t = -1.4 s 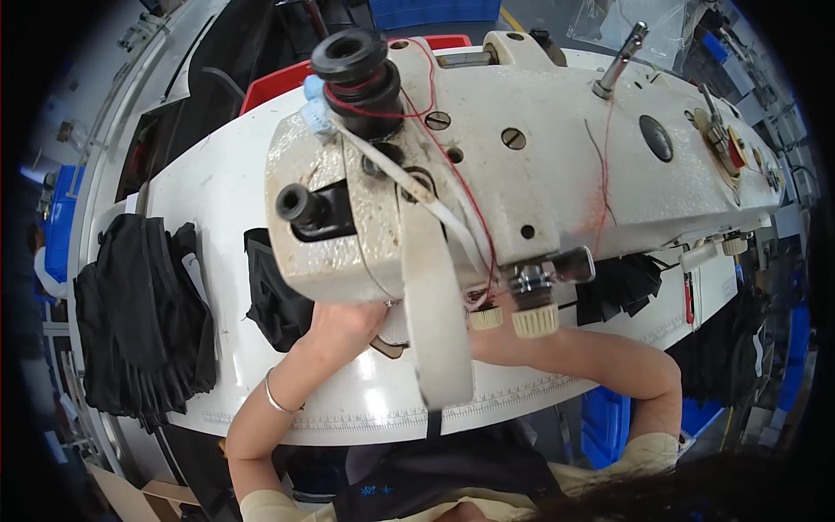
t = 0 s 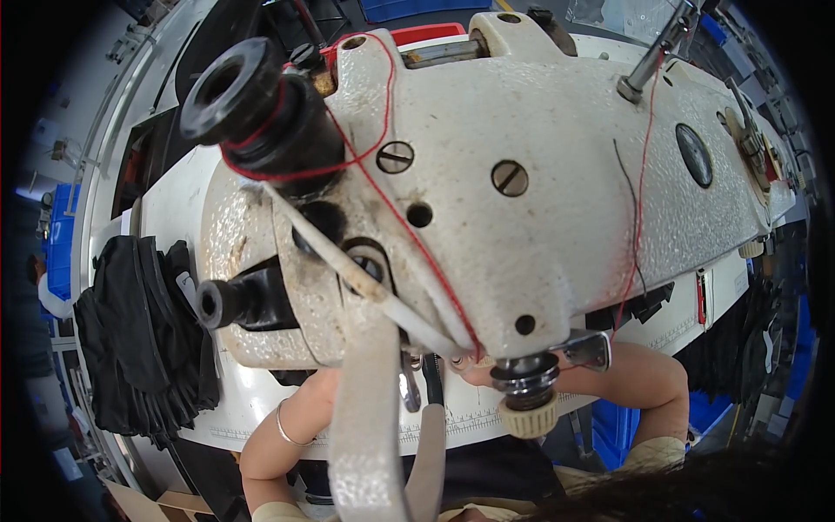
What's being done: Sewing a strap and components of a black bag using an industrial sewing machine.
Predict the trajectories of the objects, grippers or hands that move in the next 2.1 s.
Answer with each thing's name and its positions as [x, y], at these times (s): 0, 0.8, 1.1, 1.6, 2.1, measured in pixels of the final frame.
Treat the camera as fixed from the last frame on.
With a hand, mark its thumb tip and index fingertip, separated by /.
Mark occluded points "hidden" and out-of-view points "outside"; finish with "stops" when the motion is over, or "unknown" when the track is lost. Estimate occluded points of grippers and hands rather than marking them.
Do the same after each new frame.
black fabric bag panel: [291, 376] [291, 363] [294, 368] [282, 344] [286, 347]
left hand: [397, 333]/[398, 314] [403, 344]/[407, 319] [401, 354]/[409, 330] [391, 324]/[403, 296] [402, 336]/[422, 312]
right hand: [471, 369]/[474, 358] [457, 357]/[457, 349] [458, 361]/[448, 352] [455, 353]/[444, 341] [463, 349]/[435, 329]

